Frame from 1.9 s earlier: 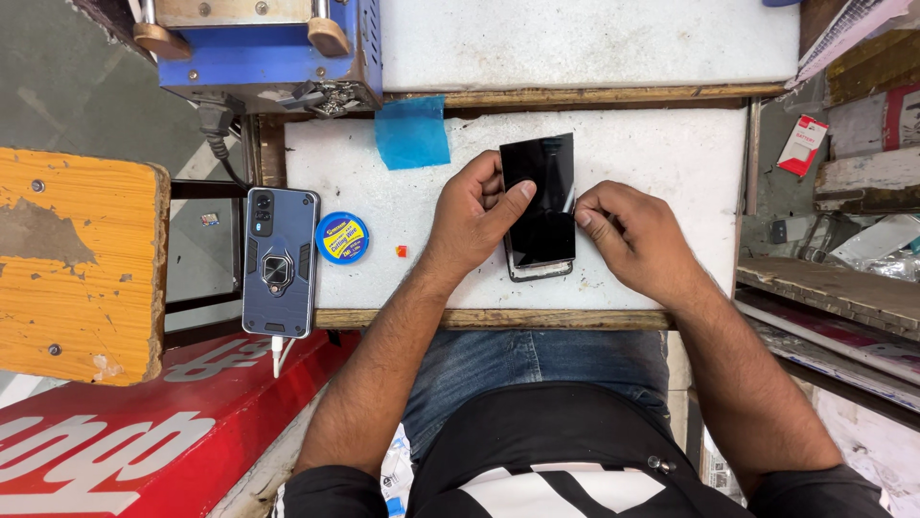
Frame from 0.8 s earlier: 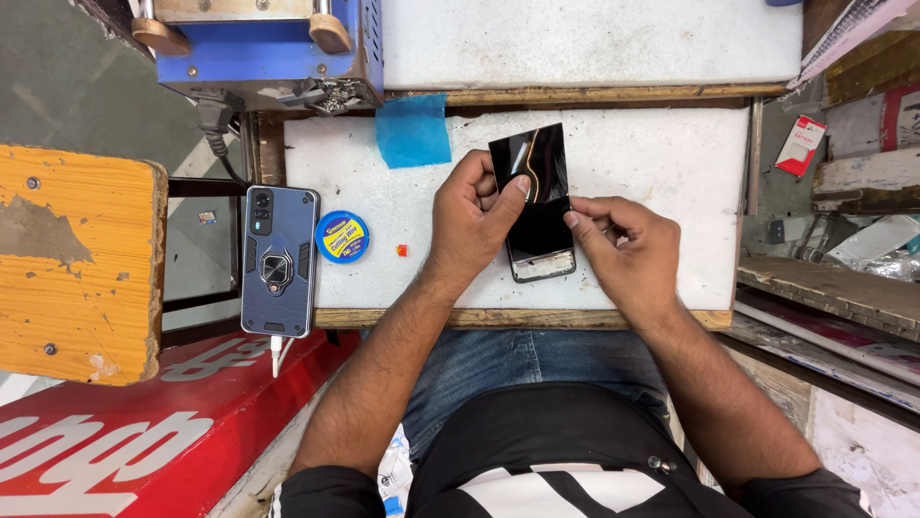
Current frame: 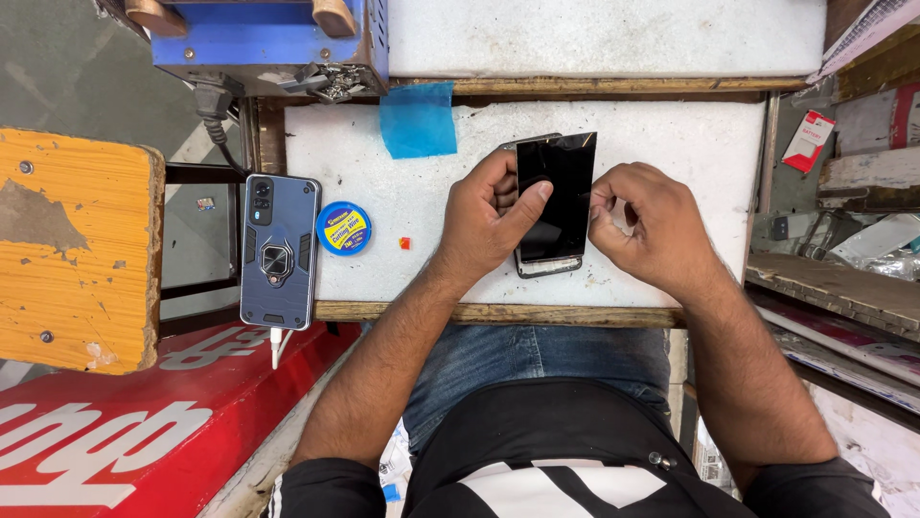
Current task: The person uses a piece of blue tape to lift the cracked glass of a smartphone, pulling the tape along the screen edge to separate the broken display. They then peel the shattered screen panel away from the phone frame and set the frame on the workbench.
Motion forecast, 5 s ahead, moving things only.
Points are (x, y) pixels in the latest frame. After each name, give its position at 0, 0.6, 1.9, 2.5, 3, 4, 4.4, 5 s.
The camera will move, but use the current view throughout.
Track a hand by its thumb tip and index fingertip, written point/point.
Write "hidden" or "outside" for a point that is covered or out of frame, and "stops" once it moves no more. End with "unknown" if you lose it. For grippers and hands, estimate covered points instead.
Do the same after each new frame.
left hand: (544, 188)/(541, 177) (543, 185)/(542, 172) (542, 179)/(538, 150) (543, 179)/(539, 154) (542, 177)/(537, 123) (544, 181)/(539, 129) stops
right hand: (599, 209)/(603, 207) (596, 151)/(592, 132) (587, 167)/(584, 126) (584, 162)/(577, 112) (590, 157)/(575, 128) (591, 146)/(575, 131) (599, 138)/(585, 131) (598, 136)/(579, 131)

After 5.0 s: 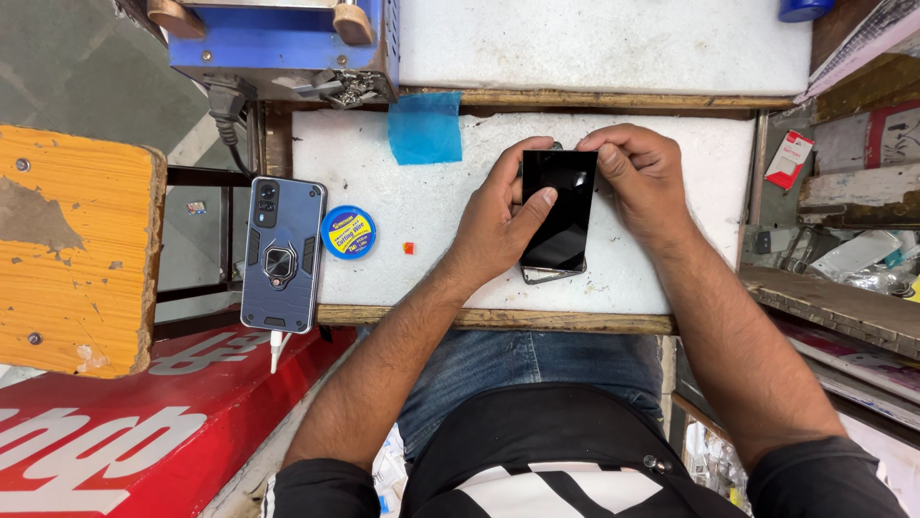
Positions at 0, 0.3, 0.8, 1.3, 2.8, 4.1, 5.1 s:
black display panel: (558, 209) (556, 208) (553, 209) (548, 212) (553, 186) (559, 195) (563, 204)
left hand: (549, 192)/(546, 143) (549, 193)/(546, 146) (548, 194)/(546, 149) (542, 194)/(540, 149) (515, 174)/(522, 181) (529, 194)/(525, 200) (525, 188)/(524, 191)
right hand: (600, 148)/(581, 143) (592, 156)/(579, 145) (587, 154)/(571, 146) (580, 157)/(564, 147) (567, 168)/(558, 129) (560, 178)/(552, 150) (554, 183)/(550, 165)

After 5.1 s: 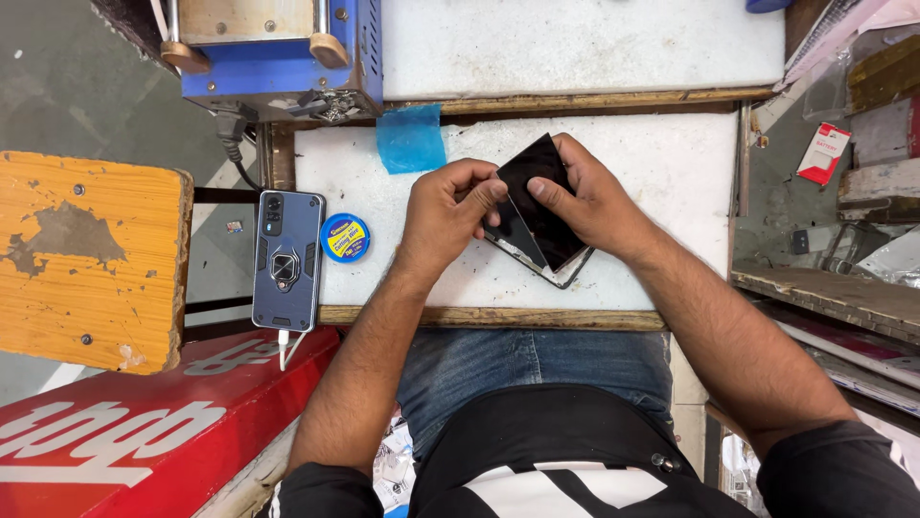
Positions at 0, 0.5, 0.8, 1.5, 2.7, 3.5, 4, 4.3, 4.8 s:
left hand: (506, 189)/(507, 192) (492, 178)/(496, 185) (494, 186)/(501, 182) (477, 194)/(478, 213) (483, 194)/(482, 198) (512, 206)/(506, 167) (518, 212)/(511, 169) (516, 203)/(515, 171) (508, 195)/(511, 170)
right hand: (532, 183)/(532, 166) (531, 186)/(532, 173) (533, 183)/(533, 170) (531, 189)/(531, 171) (525, 198)/(532, 181) (538, 183)/(537, 171) (543, 185)/(539, 175) (542, 192)/(542, 184) (541, 192)/(539, 185)

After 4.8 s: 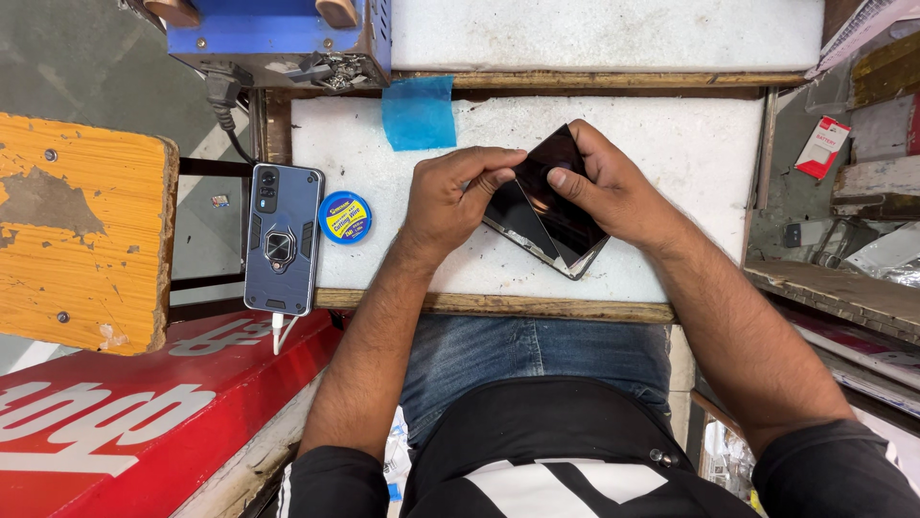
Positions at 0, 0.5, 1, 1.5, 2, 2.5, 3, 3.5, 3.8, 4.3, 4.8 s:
black display panel: (561, 196) (561, 197) (562, 195) (563, 195) (561, 193) (558, 195) (554, 187) (532, 189) (524, 176) (530, 185) (529, 183)
left hand: (520, 178)/(524, 152) (516, 177)/(522, 158) (518, 181)/(521, 158) (516, 179)/(523, 158) (505, 168)/(515, 151) (501, 167)/(504, 177) (458, 178)/(462, 187) (515, 164)/(508, 175) (495, 159)/(503, 149) (499, 170)/(488, 132) (465, 173)/(450, 131)
right hand: (556, 176)/(552, 169) (555, 175)/(551, 167) (555, 175)/(552, 168) (556, 174)/(555, 166) (554, 171)/(551, 162) (547, 174)/(547, 163) (557, 158)/(545, 148) (555, 175)/(542, 128) (571, 176)/(550, 122) (560, 179)/(557, 119) (560, 178)/(553, 126)

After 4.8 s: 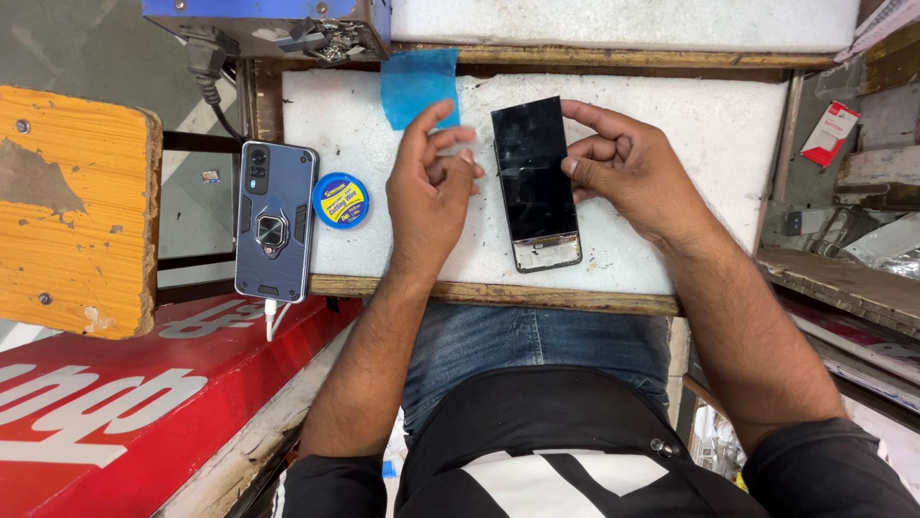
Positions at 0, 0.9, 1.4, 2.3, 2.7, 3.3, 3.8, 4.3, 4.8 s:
black display panel: (533, 168) (534, 167) (533, 168) (540, 201) (532, 212) (528, 214) (552, 192) (552, 207) (542, 222)
gray phone frame: (539, 197) (539, 197) (539, 197) (538, 197) (531, 208) (525, 211) (552, 191) (554, 207) (544, 222)
left hand: (467, 156)/(452, 111) (480, 160)/(480, 148) (489, 152)/(478, 103) (508, 167)/(497, 127) (510, 169)/(494, 150) (480, 204)/(477, 153) (493, 198)/(475, 157) (504, 202)/(481, 160) (480, 213)/(482, 222)
right hand: (567, 164)/(561, 107) (566, 163)/(567, 96) (565, 163)/(568, 94) (614, 184)/(612, 157) (536, 289)/(553, 221) (570, 275)/(610, 179) (607, 229)/(614, 185) (611, 227)/(623, 178) (606, 241)/(622, 169)

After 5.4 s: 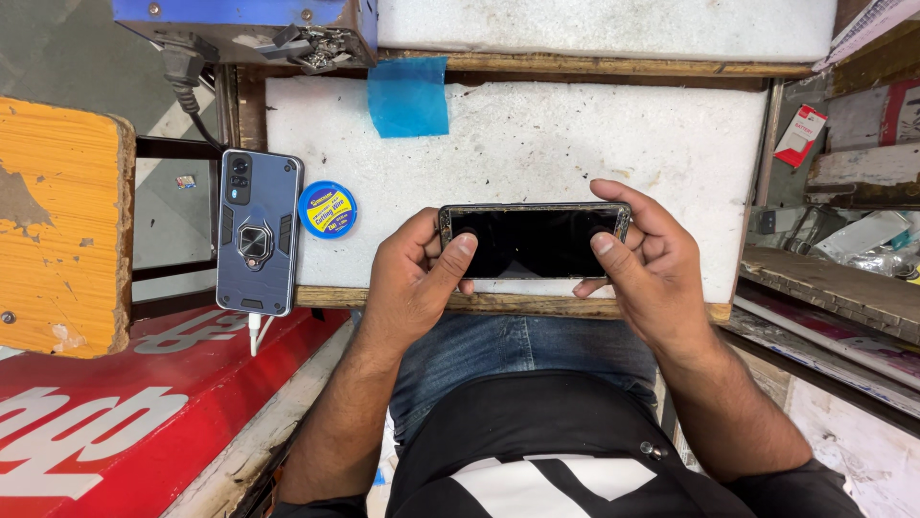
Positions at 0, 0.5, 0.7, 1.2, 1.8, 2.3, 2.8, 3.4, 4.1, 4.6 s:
black display panel: (533, 243) (538, 267) (535, 271) (538, 276) (549, 281) (578, 348) (579, 352) (575, 355) (582, 348) (582, 327)
gray phone frame: (533, 242) (538, 265) (536, 269) (538, 275) (549, 279) (579, 347) (581, 351) (577, 354) (584, 346) (584, 326)
left hand: (470, 239)/(474, 244) (469, 251)/(477, 217) (467, 258)/(474, 220) (467, 265)/(474, 228) (496, 289)/(498, 277) (534, 367)/(562, 324) (535, 372)/(561, 331) (537, 378)/(559, 328) (534, 365)/(565, 321) (536, 344)/(564, 311)
right hand: (603, 237)/(597, 187) (607, 266)/(613, 199) (609, 267)/(610, 200) (610, 272)/(612, 205) (615, 265)/(615, 196) (643, 298)/(616, 225) (637, 298)/(612, 237) (634, 302)/(612, 242) (759, 257)/(607, 235) (754, 242)/(598, 225)

